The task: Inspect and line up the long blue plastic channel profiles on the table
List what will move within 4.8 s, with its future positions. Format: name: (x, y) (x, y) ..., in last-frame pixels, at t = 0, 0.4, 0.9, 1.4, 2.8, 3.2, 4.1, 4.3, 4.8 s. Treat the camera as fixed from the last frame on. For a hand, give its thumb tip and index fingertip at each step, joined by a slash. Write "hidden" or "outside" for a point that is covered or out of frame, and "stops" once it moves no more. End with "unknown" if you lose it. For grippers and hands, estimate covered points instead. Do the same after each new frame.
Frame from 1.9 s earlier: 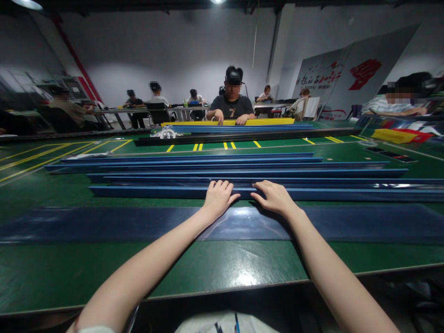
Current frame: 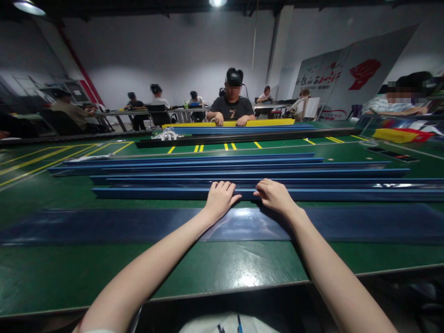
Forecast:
right hand: (255, 192)/(258, 195) (264, 191)/(267, 195) (258, 193)/(258, 190) stops

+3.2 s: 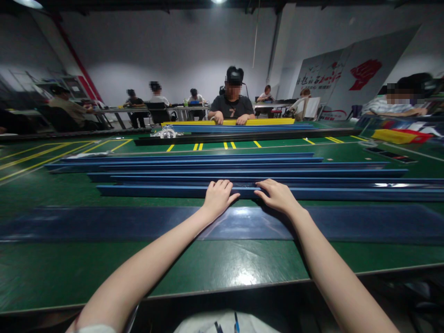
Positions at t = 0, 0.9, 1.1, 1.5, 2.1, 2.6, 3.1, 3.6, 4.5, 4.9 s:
right hand: (256, 191)/(255, 186) (256, 191)/(255, 187) (256, 191)/(255, 187) (255, 192)/(255, 188) (247, 193)/(248, 189) (249, 192)/(250, 189) stops

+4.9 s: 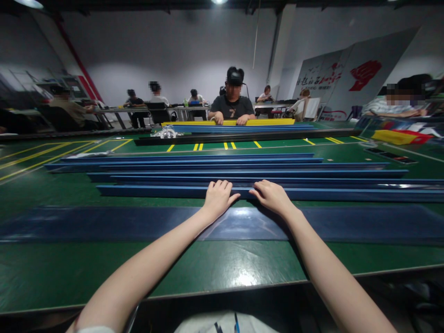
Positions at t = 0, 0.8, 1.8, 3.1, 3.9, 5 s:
long blue plastic channel profile: (271, 191) (271, 191) (282, 191) stops
right hand: (251, 191)/(254, 193) (248, 191)/(250, 192) (270, 189)/(272, 193) (254, 192)/(257, 193) stops

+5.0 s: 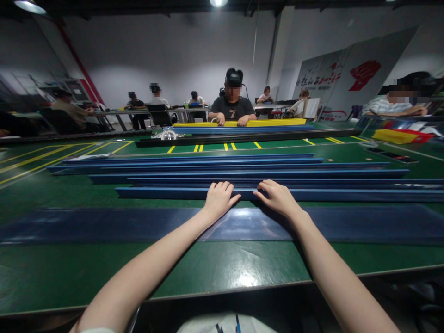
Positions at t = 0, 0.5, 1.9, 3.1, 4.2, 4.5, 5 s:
long blue plastic channel profile: (283, 191) (283, 191) (290, 191) (291, 191) (298, 192) stops
right hand: (255, 192)/(257, 193) (254, 192)/(256, 193) (271, 190)/(276, 194) (251, 191)/(257, 193) (263, 192)/(269, 193) (254, 193)/(260, 193) (255, 192)/(259, 192)

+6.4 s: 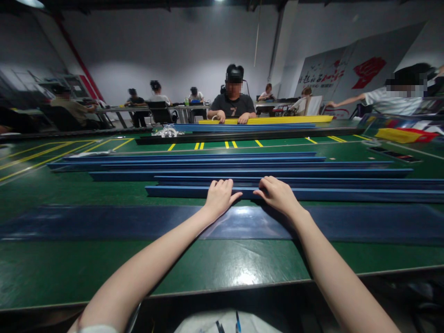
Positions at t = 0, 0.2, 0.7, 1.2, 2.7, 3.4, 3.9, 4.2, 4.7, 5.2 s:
long blue plastic channel profile: (300, 191) (300, 191) (300, 191) (302, 191) (309, 191) stops
right hand: (255, 191)/(261, 191) (255, 191)/(262, 191) (254, 191)/(261, 191) (248, 191)/(254, 192) (266, 191)/(270, 192) (254, 192)/(258, 193) (254, 192)/(257, 192) (253, 189)/(257, 191) stops

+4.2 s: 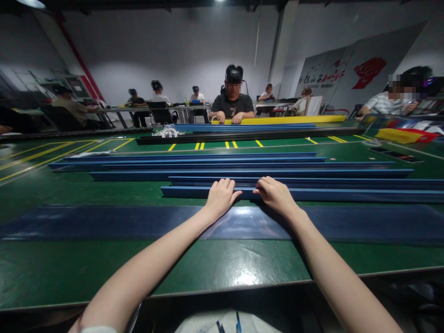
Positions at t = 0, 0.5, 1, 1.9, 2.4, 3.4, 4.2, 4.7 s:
long blue plastic channel profile: (310, 191) (310, 192) (310, 191) (309, 191) (305, 191) (298, 192) stops
left hand: (241, 192)/(233, 189) (241, 192)/(231, 189) (241, 192)/(231, 189) (242, 192)/(233, 189) (236, 186)/(228, 189) (209, 191)/(204, 190) (203, 191)/(200, 190) (204, 191)/(200, 190)
right hand: (254, 189)/(257, 191) (254, 188)/(258, 191) (255, 188)/(259, 190) (265, 189)/(269, 192) (257, 190)/(261, 193) (220, 190)/(224, 189) (228, 191)/(229, 192) (228, 191)/(230, 192)

